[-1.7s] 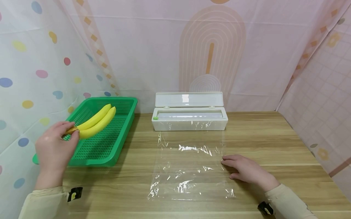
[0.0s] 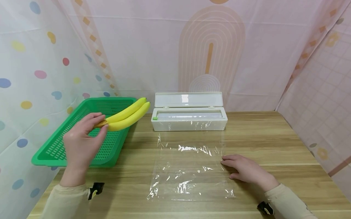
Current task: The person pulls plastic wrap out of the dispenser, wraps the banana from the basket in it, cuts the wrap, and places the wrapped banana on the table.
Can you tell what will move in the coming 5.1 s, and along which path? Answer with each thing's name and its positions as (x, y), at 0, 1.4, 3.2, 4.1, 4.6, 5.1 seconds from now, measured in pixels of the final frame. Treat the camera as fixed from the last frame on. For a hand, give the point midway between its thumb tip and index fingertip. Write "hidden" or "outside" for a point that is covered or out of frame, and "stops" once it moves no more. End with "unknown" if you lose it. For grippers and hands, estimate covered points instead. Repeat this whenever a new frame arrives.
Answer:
yellow banana bunch: (128, 116) (175, 135) (194, 154) stops
left hand: (99, 121) (148, 134) (169, 145) (172, 145) (169, 145) (164, 144)

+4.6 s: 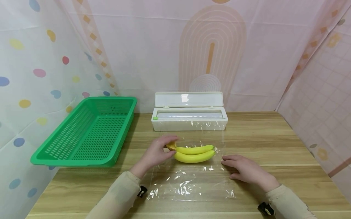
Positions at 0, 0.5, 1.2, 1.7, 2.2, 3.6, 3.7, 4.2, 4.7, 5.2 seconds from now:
left hand: (169, 145) (164, 144) (148, 152) (141, 165) (144, 178) (143, 200) (143, 198) (143, 194) (142, 184) (141, 173)

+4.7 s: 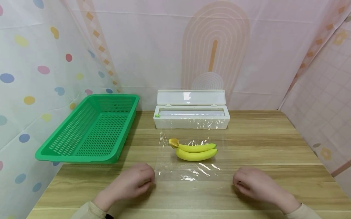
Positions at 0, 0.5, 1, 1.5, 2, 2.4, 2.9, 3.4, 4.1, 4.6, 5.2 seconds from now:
clear plastic wrap sheet: (193, 162) (193, 160) (193, 157) (193, 154) (193, 151) (193, 150) (193, 148) stops
left hand: (144, 181) (143, 170) (144, 162) (143, 152) (144, 147) (146, 142) (147, 137) (148, 135) (150, 136) (152, 138) (153, 138)
right hand: (227, 184) (230, 176) (231, 166) (231, 158) (229, 153) (228, 149) (226, 144) (224, 142) (221, 142) (217, 144) (212, 147)

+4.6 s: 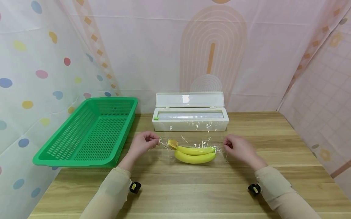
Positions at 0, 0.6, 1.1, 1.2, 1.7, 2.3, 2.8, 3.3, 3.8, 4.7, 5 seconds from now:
left hand: (150, 140) (152, 141) (151, 141) (151, 141) (148, 141) (147, 136) (163, 146) (165, 147) (165, 146) (165, 143) (164, 141)
right hand: (217, 145) (211, 149) (210, 151) (210, 151) (216, 149) (217, 146) (207, 154) (203, 156) (204, 154) (205, 150) (203, 147)

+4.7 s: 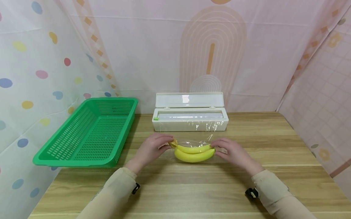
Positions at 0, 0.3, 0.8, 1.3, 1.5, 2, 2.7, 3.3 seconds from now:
yellow banana bunch: (194, 154) (193, 153) (192, 151) (192, 150) (192, 148) (191, 146) (191, 144) (191, 141)
clear plastic wrap sheet: (192, 148) (192, 147) (191, 146) (191, 143) (191, 142) (191, 140) (190, 139) (190, 137)
left hand: (164, 143) (164, 141) (164, 137) (164, 133) (164, 132) (164, 130) stops
right hand: (204, 150) (203, 147) (202, 141) (201, 136) (201, 135) (201, 133) stops

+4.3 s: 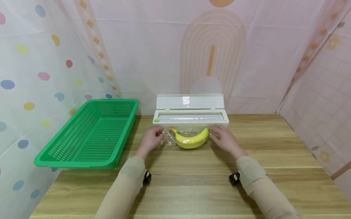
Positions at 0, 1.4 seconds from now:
left hand: (156, 131) (150, 118)
right hand: (201, 131) (186, 128)

